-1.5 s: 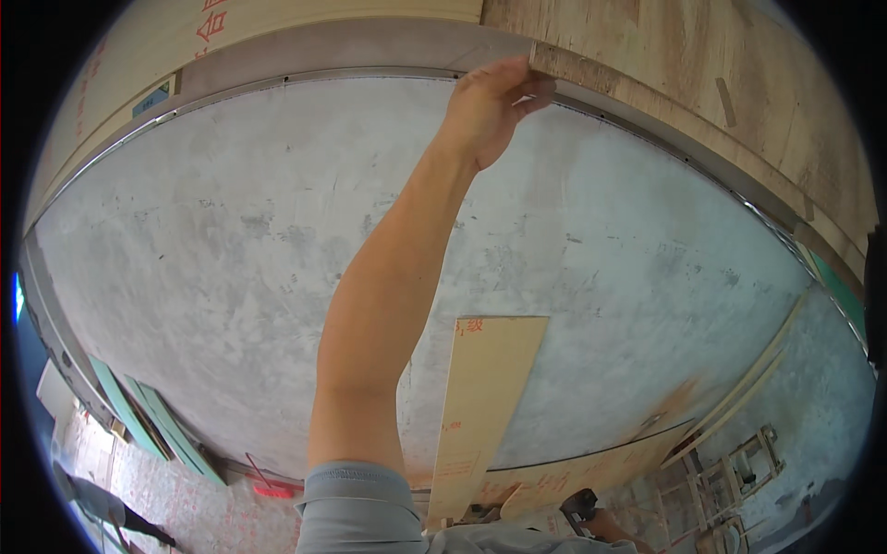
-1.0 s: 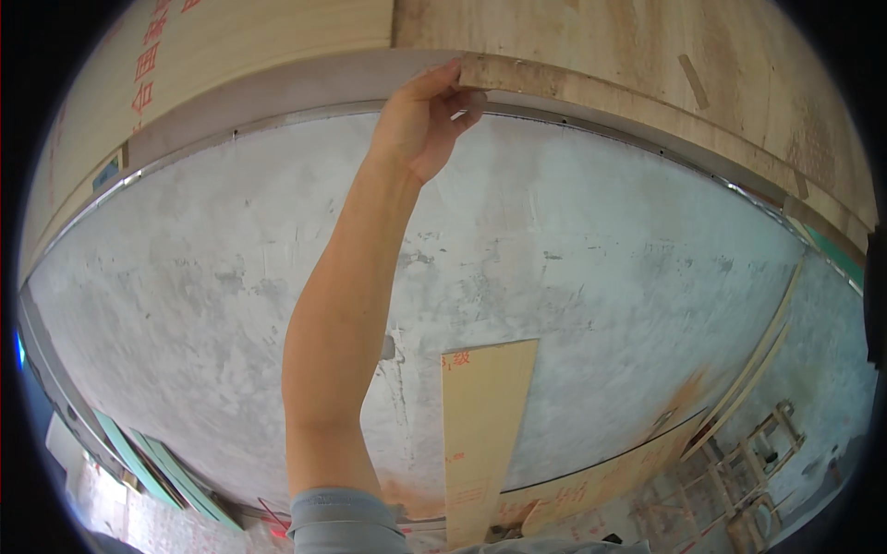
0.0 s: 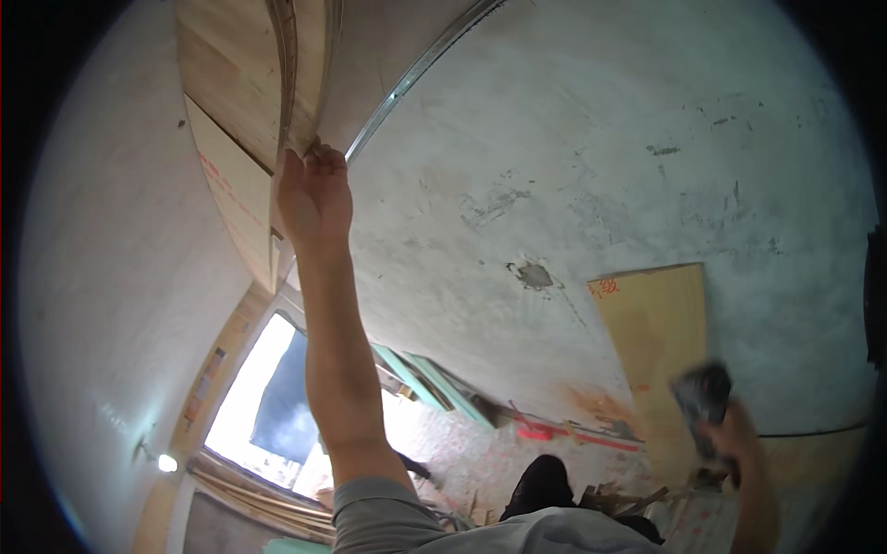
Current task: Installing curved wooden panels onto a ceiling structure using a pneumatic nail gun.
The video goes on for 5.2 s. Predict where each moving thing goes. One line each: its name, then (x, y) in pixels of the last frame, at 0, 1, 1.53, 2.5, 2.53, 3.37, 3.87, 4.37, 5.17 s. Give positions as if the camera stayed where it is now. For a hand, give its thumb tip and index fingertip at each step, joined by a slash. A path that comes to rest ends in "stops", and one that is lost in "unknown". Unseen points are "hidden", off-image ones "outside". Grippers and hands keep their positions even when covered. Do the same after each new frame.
pneumatic nail gun with air hose: (704, 409) (448, 53) (458, 57) (434, 79) (435, 82) (374, 138) (365, 138) hidden hidden
left hand: (283, 154)/(292, 139) (286, 175)/(276, 183) (436, 48)/outside (320, 47)/(295, 43) (317, 49)/(292, 43) (286, 137)/(278, 123) (286, 142)/(296, 116) (271, 149)/(277, 126) (271, 144)/(266, 124)
right hand: (698, 431)/(709, 409) (441, 71)/(459, 78) (443, 69)/(464, 72) (423, 87)/(438, 95) (424, 87)/(439, 93) (374, 138)/(378, 144) (362, 142)/(363, 148) unknown

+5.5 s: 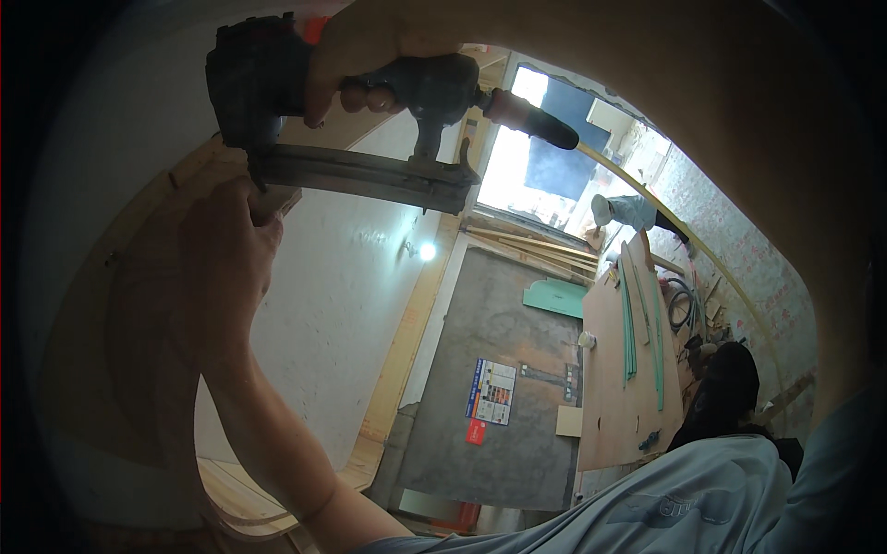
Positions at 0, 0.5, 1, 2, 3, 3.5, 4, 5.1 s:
pneumatic nail gun with air hose: hidden hidden (343, 88) (675, 245) (295, 232) (255, 263) (223, 269) (220, 156)
left hand: (267, 216)/(247, 212) (268, 217)/(243, 210) (225, 248)/(187, 203) (302, 139)/(275, 168) (294, 142)/(281, 166) (321, 145)/(308, 145) (293, 117)/(289, 103) (286, 163)/(290, 143)

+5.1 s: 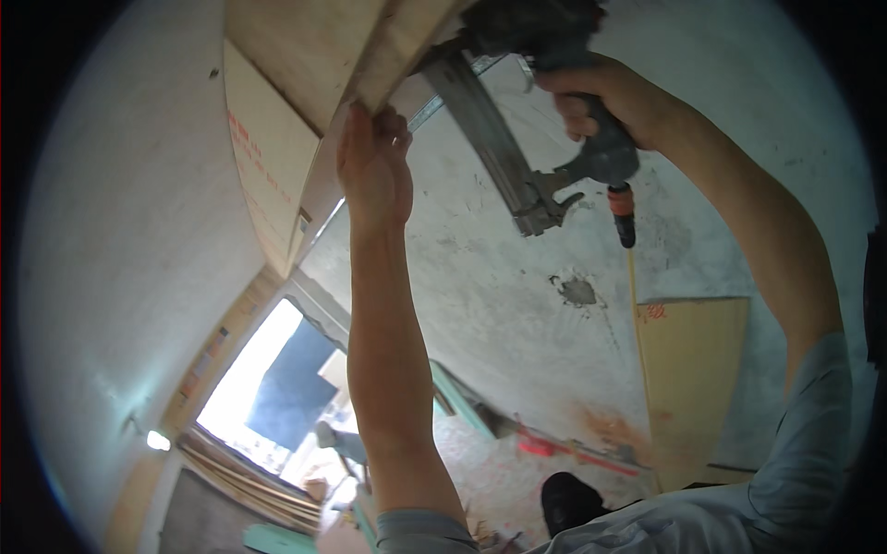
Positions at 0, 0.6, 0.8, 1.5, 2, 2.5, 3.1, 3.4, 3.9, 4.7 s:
pneumatic nail gun with air hose: (541, 76) (474, 87) (472, 83) (437, 93) (437, 103) (439, 101) (585, 259) (668, 340) (730, 410) (748, 442)
left hand: (344, 111)/(374, 107) (299, 107)/(358, 96) (288, 124)/(348, 141) (215, 18)/(217, 10) (317, 5)/(283, 12) (285, 7)/(273, 13) (288, 56)/(260, 34) (405, 131)/(439, 122) (361, 87)/(330, 77) unknown
right hand: (537, 81)/(563, 95) (472, 85)/(485, 95) (465, 84)/(470, 96) (439, 95)/(426, 109) (439, 104)/(419, 120) (440, 101)/(425, 120) (584, 286)/(581, 262) (670, 371)/(676, 342) (720, 436)/(731, 413) (736, 461)/(748, 439)

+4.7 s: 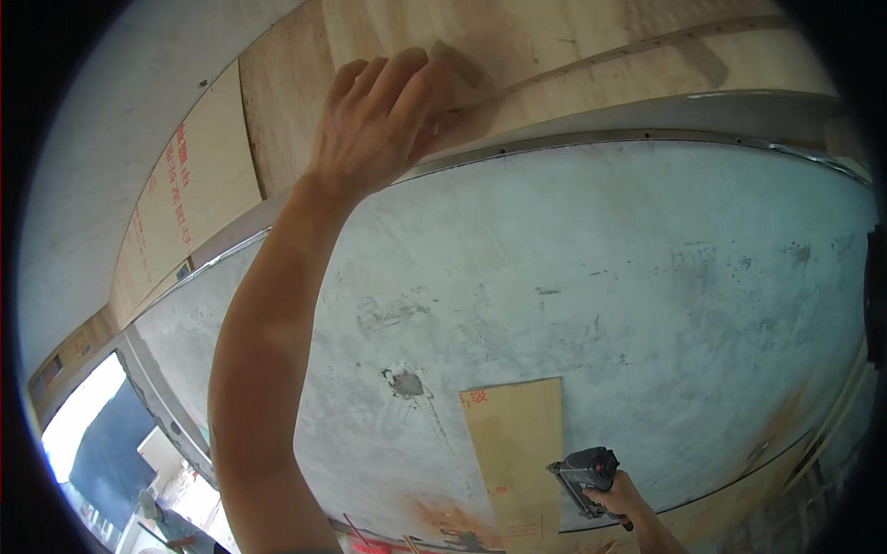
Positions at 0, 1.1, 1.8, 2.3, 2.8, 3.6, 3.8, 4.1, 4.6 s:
pneumatic nail gun with air hose: (590, 478) (612, 486) (605, 481) (585, 469) (584, 358) (627, 133) (629, 132) (638, 130) (669, 127)
left hand: (442, 110)/(449, 60) (630, 92)/(613, 10) (582, 79)/outside (582, 59)/outside (481, 99)/outside (455, 134)/(471, 60) (457, 132)/(473, 68) (439, 132)/(456, 78) (407, 85)/(401, 59)
right hand: (585, 493)/(590, 477) (610, 501)/(616, 487) (603, 497)/(608, 483) (589, 485)/(589, 470) (590, 387)/(587, 374) (633, 144)/(613, 153) (635, 145)/(616, 154) (645, 140)/(625, 149) (672, 143)/(659, 167)

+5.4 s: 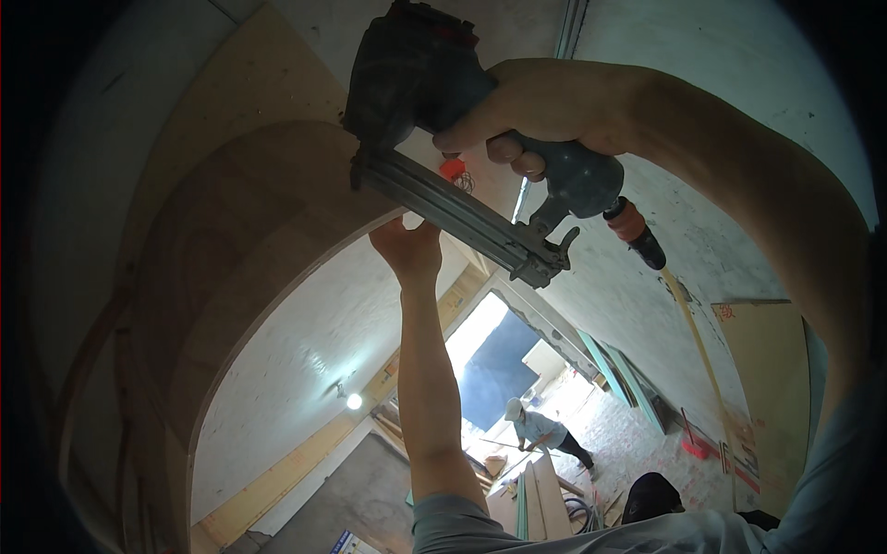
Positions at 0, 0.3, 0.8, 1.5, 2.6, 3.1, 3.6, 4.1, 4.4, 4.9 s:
pneumatic nail gun with air hose: (457, 118) (465, 111) (491, 126) (511, 132) (518, 148) (520, 151) (521, 161) (520, 168) (523, 169) (519, 177)
left hand: (446, 203)/(394, 176) (451, 202)/(401, 176) (462, 197)/(426, 178) (468, 205)/(426, 180) (462, 209)/(429, 184) (462, 208)/(430, 186) (447, 218)/(412, 195) (415, 220)/(396, 199) (418, 220)/(397, 190) (420, 222)/(396, 187)
right hand: (453, 154)/(475, 154) (460, 141)/(482, 142) (484, 149)/(502, 152) (499, 155)/(513, 162) (509, 165)/(514, 173) (513, 166)/(522, 173) (516, 176)/(516, 180) (513, 180)/(514, 187) stops

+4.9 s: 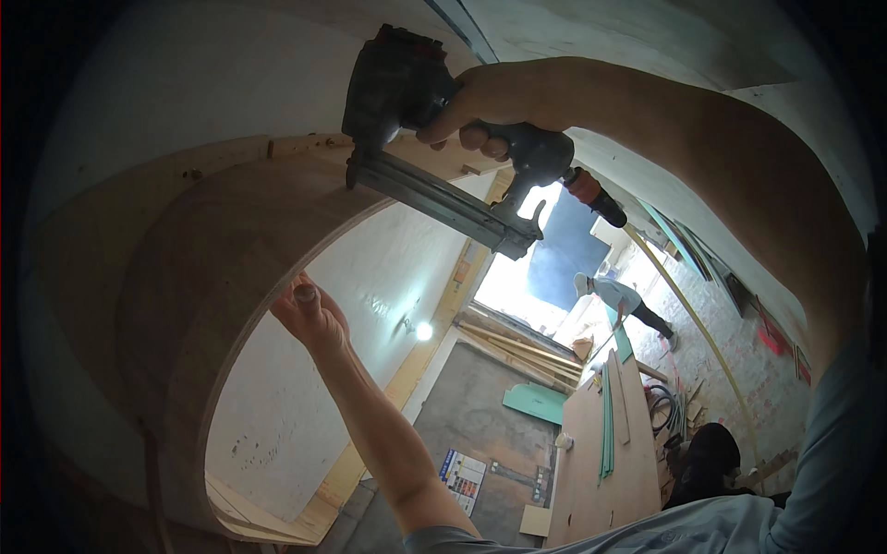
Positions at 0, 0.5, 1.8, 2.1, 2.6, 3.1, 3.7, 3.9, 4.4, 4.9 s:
pneumatic nail gun with air hose: (432, 120) (446, 124) hidden hidden outside outside outside outside outside outside
left hand: (297, 292)/(269, 236) (306, 288)/(272, 235) (256, 518)/(223, 476) (245, 511)/(235, 489) (246, 497)/(232, 474) (223, 472)/(205, 455) (228, 454)/(208, 443) (218, 468)/(202, 456) (202, 492)/(195, 472) (206, 465)/(196, 456)

